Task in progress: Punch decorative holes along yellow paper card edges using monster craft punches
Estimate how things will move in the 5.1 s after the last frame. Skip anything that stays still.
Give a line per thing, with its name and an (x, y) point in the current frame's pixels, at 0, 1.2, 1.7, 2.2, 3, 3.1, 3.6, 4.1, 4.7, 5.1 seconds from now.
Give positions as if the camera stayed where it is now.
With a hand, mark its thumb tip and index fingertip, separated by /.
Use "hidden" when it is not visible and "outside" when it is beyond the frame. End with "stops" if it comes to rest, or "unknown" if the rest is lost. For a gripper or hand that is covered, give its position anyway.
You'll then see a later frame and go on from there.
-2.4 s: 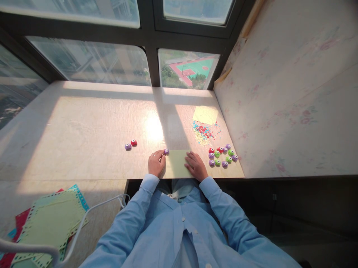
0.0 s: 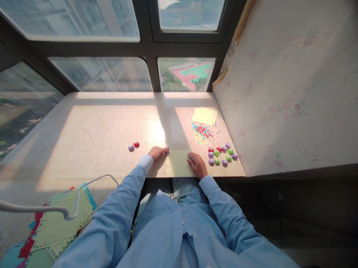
purple monster craft punch: hidden (167, 150) (166, 152) (162, 148) (158, 150) (162, 152) (186, 155) (196, 153) (195, 150) (193, 149)
right hand: (189, 160)/(186, 155) (187, 161)/(185, 156) (188, 161)/(186, 156) (188, 161)/(186, 156) (190, 160)/(189, 155) (186, 161)/(185, 157) (188, 158)/(187, 154) (195, 154)/(197, 150) (195, 151)/(192, 148) (194, 150)/(191, 148)

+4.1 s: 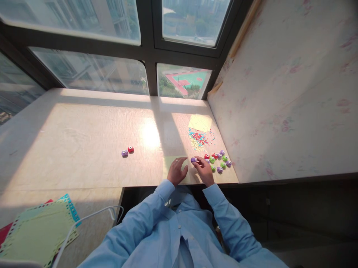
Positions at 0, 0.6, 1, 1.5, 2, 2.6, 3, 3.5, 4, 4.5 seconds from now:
purple monster craft punch: (194, 160) (191, 157) (190, 156) stops
right hand: (193, 162)/(194, 157) (192, 158)/(188, 155) (191, 157)/(187, 155) (191, 157)/(186, 154) (188, 158)/(186, 154) (188, 160)/(186, 157) (188, 158)/(187, 155) stops

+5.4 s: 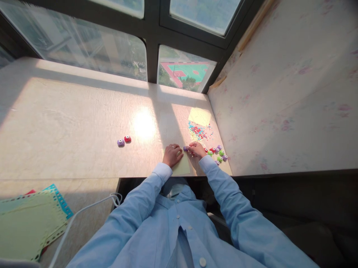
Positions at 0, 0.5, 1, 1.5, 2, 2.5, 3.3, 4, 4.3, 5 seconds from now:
purple monster craft punch: (186, 149) (186, 148) (186, 148) (191, 144) (206, 143) (211, 153) (218, 137) (214, 146) (214, 152) (204, 161)

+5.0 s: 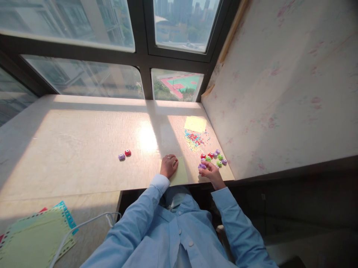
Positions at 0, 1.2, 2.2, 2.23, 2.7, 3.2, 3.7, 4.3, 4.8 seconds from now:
purple monster craft punch: (202, 167) (201, 158) stops
left hand: (177, 162)/(177, 163) (177, 161)/(177, 162) (165, 166)/(162, 161) (163, 167)/(160, 161) (160, 165)/(156, 164) (163, 168)/(160, 166) (160, 164)/(161, 164) (156, 163)/(158, 164) (161, 164)/(161, 166)
right hand: (199, 169)/(201, 164) (203, 160)/(200, 156) (182, 173)/(182, 165) (182, 174)/(181, 165) (182, 174)/(182, 167) (185, 174)/(182, 167) stops

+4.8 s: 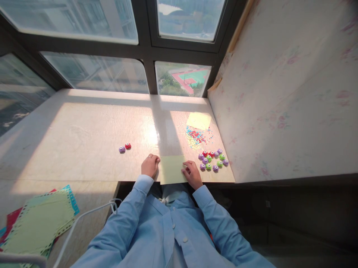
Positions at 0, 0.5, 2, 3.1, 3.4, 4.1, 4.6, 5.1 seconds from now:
left hand: (158, 160)/(159, 161) (158, 162)/(158, 158) (163, 168)/(161, 170) (153, 173)/(155, 172) (156, 179)/(161, 178) (167, 186)/(170, 184) (169, 179)/(171, 177) (168, 175)/(169, 173)
right hand: (184, 170)/(182, 165) (186, 168)/(184, 164) (187, 169)/(185, 167) (182, 172)/(180, 170) (164, 183)/(163, 179) (168, 185)/(166, 183) (181, 175)/(182, 176) (190, 171)/(190, 173)

